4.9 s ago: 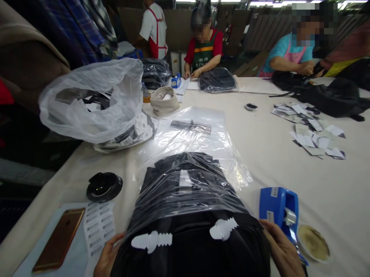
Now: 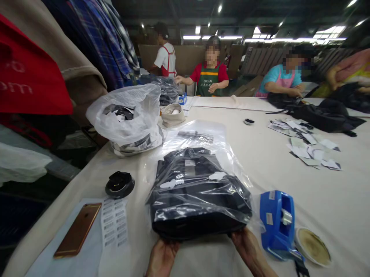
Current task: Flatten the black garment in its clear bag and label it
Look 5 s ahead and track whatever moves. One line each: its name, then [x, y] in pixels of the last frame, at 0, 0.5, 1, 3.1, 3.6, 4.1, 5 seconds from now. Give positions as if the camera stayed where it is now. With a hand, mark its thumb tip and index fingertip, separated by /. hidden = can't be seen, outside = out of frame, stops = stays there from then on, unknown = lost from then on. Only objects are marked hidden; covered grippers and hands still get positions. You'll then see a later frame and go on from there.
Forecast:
black garment in clear plastic bag: [198, 196] [194, 179] [193, 179] [197, 209] [197, 205] [193, 201] [191, 194]
right hand: [234, 223]/[235, 223] [227, 195]/[234, 202] [229, 202]/[234, 206] [200, 242]/[194, 225] [189, 232]/[182, 219] unknown

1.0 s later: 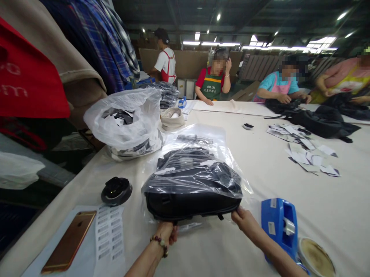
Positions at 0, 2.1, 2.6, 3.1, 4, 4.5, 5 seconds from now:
black garment in clear plastic bag: [193, 185] [197, 219] [197, 215] [193, 210] [191, 201] [190, 203] [193, 210]
left hand: [174, 222]/[174, 229] [173, 234]/[175, 216] [184, 235]/[190, 219] [179, 221]/[179, 203] [181, 224]/[180, 207] [180, 222]/[179, 206] [180, 225]/[178, 208]
right hand: [231, 211]/[236, 215] [201, 255]/[194, 236] [189, 244]/[182, 230] unknown

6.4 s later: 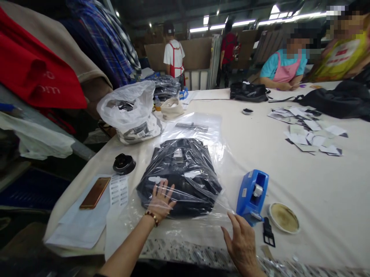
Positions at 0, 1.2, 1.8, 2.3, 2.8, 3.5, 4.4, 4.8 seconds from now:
right hand: [227, 227]/[230, 214] [204, 217]/[199, 209] [186, 218]/[181, 215] [173, 207]/[168, 199] [180, 227]/[171, 218] [195, 232]/[186, 219] [205, 227]/[196, 225] [186, 211]/[179, 202]

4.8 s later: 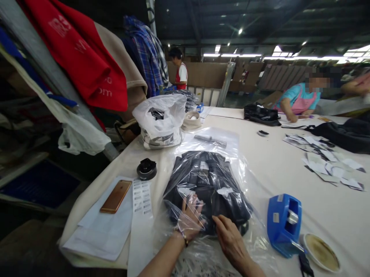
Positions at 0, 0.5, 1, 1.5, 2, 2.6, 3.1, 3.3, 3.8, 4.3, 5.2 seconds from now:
left hand: [205, 220]/[202, 201] [154, 230]/[165, 222] [150, 239]/[147, 243] [159, 228]/[154, 223] [142, 235]/[147, 221] [186, 227]/[193, 211] [188, 229]/[197, 217] [188, 228]/[197, 217] [194, 258]/[196, 236] [188, 220]/[189, 228] [210, 231]/[222, 230]
right hand: [221, 231]/[214, 219] [215, 227]/[212, 215] [213, 229]/[212, 217] [213, 229]/[212, 217] [214, 230]/[212, 217] [238, 246]/[225, 231] [245, 266]/[234, 261] [240, 252]/[233, 252] [234, 234]/[234, 240] [235, 230]/[236, 233] [243, 238]/[239, 233]

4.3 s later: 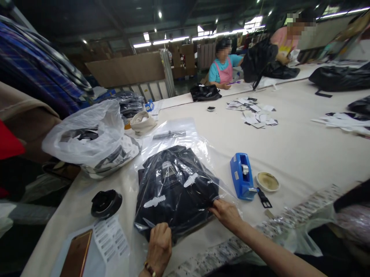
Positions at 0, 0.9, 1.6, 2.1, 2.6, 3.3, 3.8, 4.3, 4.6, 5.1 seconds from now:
strip of clear tape: hidden hidden hidden [252, 180] [250, 179] [259, 197] [208, 212] [202, 202] [201, 195] [205, 211]
left hand: [166, 231]/[171, 237] [192, 225]/[202, 215] [190, 225]/[203, 213] [188, 227]/[203, 213] [186, 226]/[203, 213] [192, 228]/[204, 213] [198, 227]/[203, 213] [197, 224]/[200, 213] [198, 225]/[200, 213] [196, 227]/[199, 216]
right hand: [211, 208]/[214, 209] [218, 211]/[215, 208] [229, 195]/[229, 196] [254, 181]/[253, 186] [249, 179]/[252, 187] [262, 208]/[264, 209] [214, 213]/[213, 219] [207, 202]/[204, 208] [205, 195]/[203, 198] [212, 218]/[204, 214]

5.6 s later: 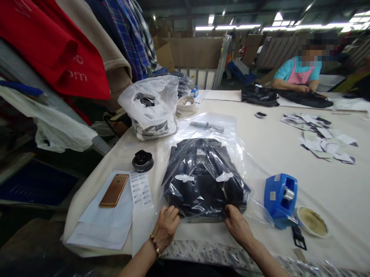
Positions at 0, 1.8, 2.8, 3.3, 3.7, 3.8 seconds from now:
strip of clear tape: hidden [295, 223] [216, 234] [182, 212] [179, 204] [179, 204]
right hand: [230, 219]/[225, 212] [297, 234]/[291, 235] [210, 234]/[213, 241] [185, 213]/[185, 220] [183, 209]/[184, 214] [183, 209]/[184, 214]

